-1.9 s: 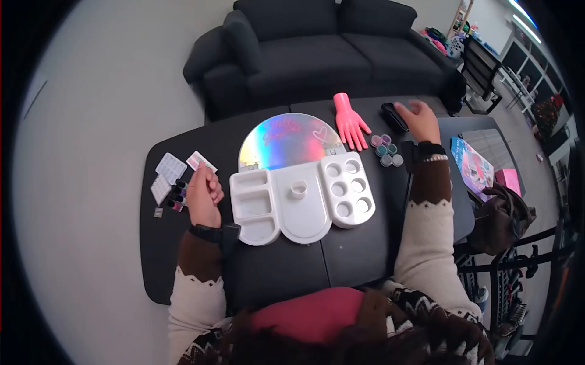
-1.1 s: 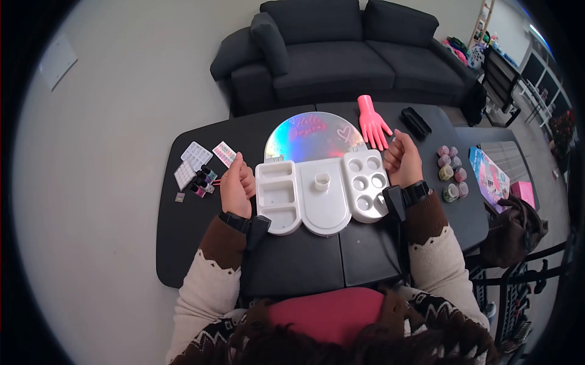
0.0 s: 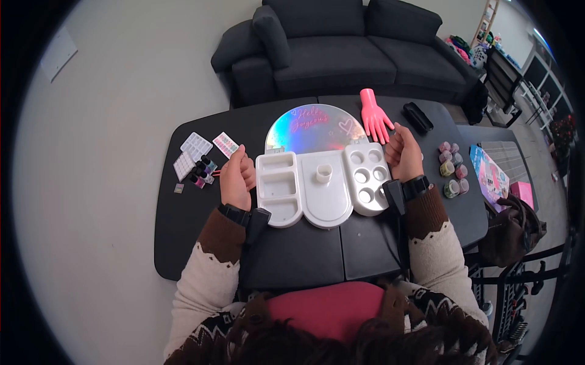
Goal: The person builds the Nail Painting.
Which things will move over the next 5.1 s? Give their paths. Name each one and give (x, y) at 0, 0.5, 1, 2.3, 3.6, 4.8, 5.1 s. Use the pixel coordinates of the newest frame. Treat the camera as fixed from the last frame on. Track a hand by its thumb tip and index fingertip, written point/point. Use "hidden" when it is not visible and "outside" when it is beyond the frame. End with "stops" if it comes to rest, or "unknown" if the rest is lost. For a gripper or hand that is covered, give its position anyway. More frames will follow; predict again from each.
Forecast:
holographic semicircular panel: (314, 129) (314, 129) (314, 128) (316, 121) (314, 146) (310, 139) (310, 138)
pink glitter jar: (399, 135) (399, 135) (399, 135) hidden (400, 136) (351, 149) (351, 149)
left hand: (240, 144)/(235, 167) (240, 144)/(235, 169) (255, 146)/(265, 143) (248, 148)/(247, 137) (262, 165)/(264, 156) stops
right hand: (396, 121)/(405, 142) (396, 121)/(405, 142) (383, 129)/(371, 133) (383, 132)/(379, 123) (399, 137)/(397, 129) (371, 137)/(370, 126) (405, 134)/(405, 128)

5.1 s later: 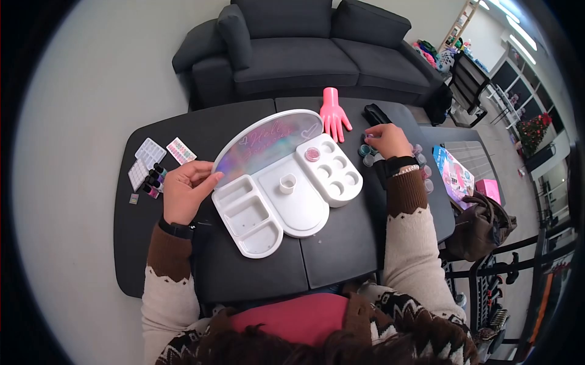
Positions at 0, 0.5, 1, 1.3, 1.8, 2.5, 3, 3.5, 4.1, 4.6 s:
purple glitter jar: (369, 138) (330, 142) (326, 145) stops
teal glitter jar: (364, 151) (364, 151) (364, 151) (360, 146) (323, 163) (315, 181) stops
green glitter jar: (374, 150) (374, 150) (374, 150) (374, 150) (374, 150) (343, 148) (336, 186) stops
silver glitter jar: (368, 160) (368, 160) (368, 160) (368, 160) (368, 160) (368, 160) (366, 157) (331, 172) (314, 196) (314, 196)
white glitter jar: hidden hidden (377, 158) (377, 158) (377, 158) (377, 158) (377, 158) (373, 155) (367, 153) (345, 176)
right hand: (368, 138)/(368, 131) (332, 147)/(331, 137) (368, 151)/(367, 140) (364, 150)/(365, 140) (328, 174)/(323, 160) (347, 155)/(347, 142) (365, 162)/(361, 148) (338, 191)/(333, 174) (372, 162)/(375, 150) (353, 184)/(358, 170)

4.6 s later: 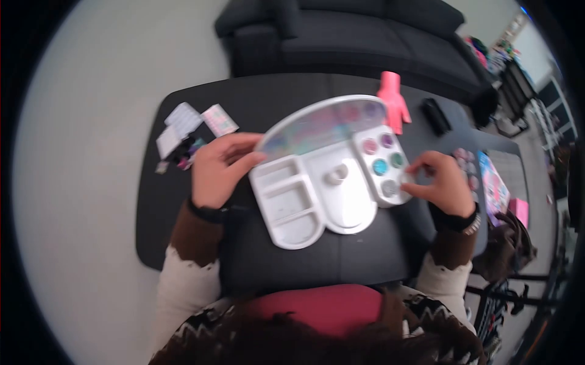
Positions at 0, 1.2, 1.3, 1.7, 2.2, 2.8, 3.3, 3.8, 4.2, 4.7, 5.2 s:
white organizer tray: (338, 185) (327, 187) (327, 187) (322, 169) (321, 167) stops
holographic semicircular panel: (324, 123) (336, 121) (337, 120) (347, 108) stops
white glitter jar: (408, 182) (399, 220) stops
magenta nail polish bottle: (183, 162) (228, 180) (244, 186) (251, 172) (250, 151) stops
pink nail polish bottle: (186, 154) (186, 154) (186, 154) (186, 154) (186, 154) (186, 155) (234, 154) (256, 153) stops
purple nail polish bottle: (191, 147) (191, 147) (191, 147) (191, 147) (191, 147) (191, 147) (192, 148) (192, 148) (192, 149) (200, 134) (267, 157)
left hand: (257, 152)/(256, 135) (217, 182)/(216, 167) (238, 187)/(239, 174) (247, 174)/(249, 162) (245, 150)/(245, 134) (176, 151)/(176, 144) (210, 149)/(217, 139) (237, 147)/(245, 130) (187, 141)/(181, 135) (189, 133)/(176, 114) (262, 155)/(255, 130)
right hand: (407, 186)/(415, 171) (390, 181)/(390, 155) (388, 181)/(390, 153) (386, 186)/(391, 148) (385, 188)/(389, 151) stops

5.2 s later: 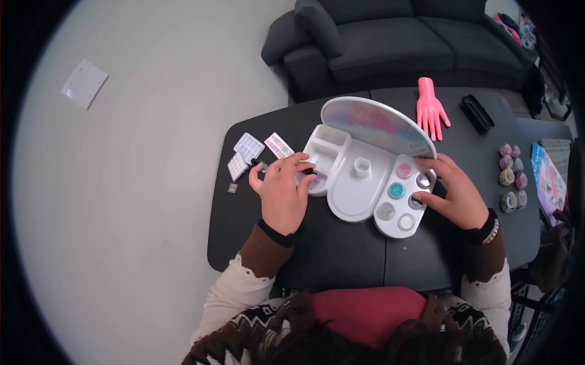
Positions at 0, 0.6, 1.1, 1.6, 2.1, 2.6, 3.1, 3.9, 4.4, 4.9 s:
white organizer tray: (359, 178) (359, 179) (359, 179) (358, 180) (359, 180) (359, 179) (358, 179) (358, 179) (363, 170) (357, 166)
holographic semicircular panel: (378, 126) (378, 126) (378, 126) (378, 127) (378, 126) (378, 126) (378, 126) (378, 127) (365, 116) (341, 115)
teal nail polish bottle: (261, 166) (262, 161) (319, 177) (327, 188) stops
silver nail polish bottle: (258, 182) (258, 182) (258, 183) (258, 184) (284, 184) (303, 178) (316, 213) stops
pink tweezers: (274, 175) (274, 175) (274, 175) (274, 175) (274, 175) (276, 173) (278, 171) (318, 187) (330, 206) (330, 206)
left hand: (310, 174)/(301, 154) (258, 164)/(255, 159) (309, 181)/(312, 171) (253, 178)/(240, 167) (280, 184)/(273, 177) (295, 174)/(284, 170) (274, 174)/(273, 168) (305, 186)/(308, 179) (285, 188)/(286, 171) (279, 179)/(279, 168)
right hand: (418, 195)/(421, 160) (419, 195)/(421, 160) (419, 195)/(421, 160) (418, 196)/(421, 160) (417, 195)/(419, 160) (418, 195)/(420, 160) (419, 195)/(421, 160) (419, 194)/(421, 159) (434, 170)/(445, 140) (438, 170)/(440, 153)

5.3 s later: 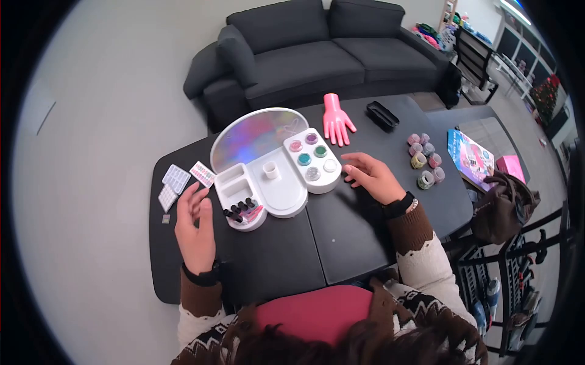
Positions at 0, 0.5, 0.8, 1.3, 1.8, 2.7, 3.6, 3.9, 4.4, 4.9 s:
clear greenish round container: (425, 180) (425, 180) (425, 180) (425, 180) (425, 180) (343, 197) (345, 198) (343, 199) (340, 201) (341, 195)
small yellow pot: (418, 161) (418, 161) (418, 161) (418, 161) (418, 161) (418, 161) (416, 161) (359, 187) (346, 199) (341, 194)
left hand: (203, 197)/(196, 182) (175, 182)/(178, 177) (211, 182)/(210, 166) (216, 188)/(214, 176) (184, 179)/(190, 170) (337, 187)/(341, 181) (343, 193)/(342, 184) stops
right hand: (347, 166)/(342, 157) (345, 169)/(339, 159) (344, 172)/(337, 157) (349, 167)/(343, 154) (425, 175)/(431, 171) (353, 213)/(355, 206) (416, 157)/(427, 145) (367, 192)/(367, 172) (357, 211)/(353, 198) (349, 206)/(348, 187)

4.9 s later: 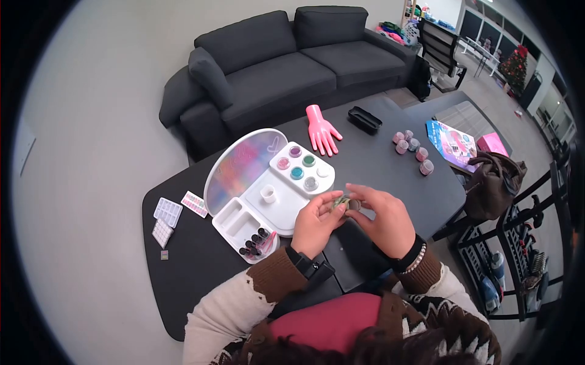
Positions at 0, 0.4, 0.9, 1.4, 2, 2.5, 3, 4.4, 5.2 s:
clear greenish round container: (343, 204) (349, 209) (350, 208) (350, 218) (343, 227) (343, 227) (343, 227) (341, 220) (338, 222)
small yellow pot: (342, 203) (350, 208) (351, 208) hidden hidden hidden hidden hidden (340, 223)
small lilac pot: (401, 147) (398, 148) (393, 149) (357, 205) (354, 207) (354, 219) (345, 207) (351, 211) (345, 217)
left hand: (341, 203)/(340, 191) (345, 205)/(343, 194) (343, 202)/(345, 195) (345, 210)/(345, 200) (343, 201)/(351, 193) (347, 209)/(352, 196) (335, 198)/(339, 188) (337, 224)/(334, 207) (337, 233)/(334, 225)
right hand: (354, 213)/(350, 195) (384, 159)/(386, 141) (393, 152)/(398, 148) (359, 210)/(354, 196) (355, 216)/(359, 193) (374, 198)/(380, 183) (354, 229)/(348, 201) (359, 214)/(352, 204) (349, 220)/(342, 210)

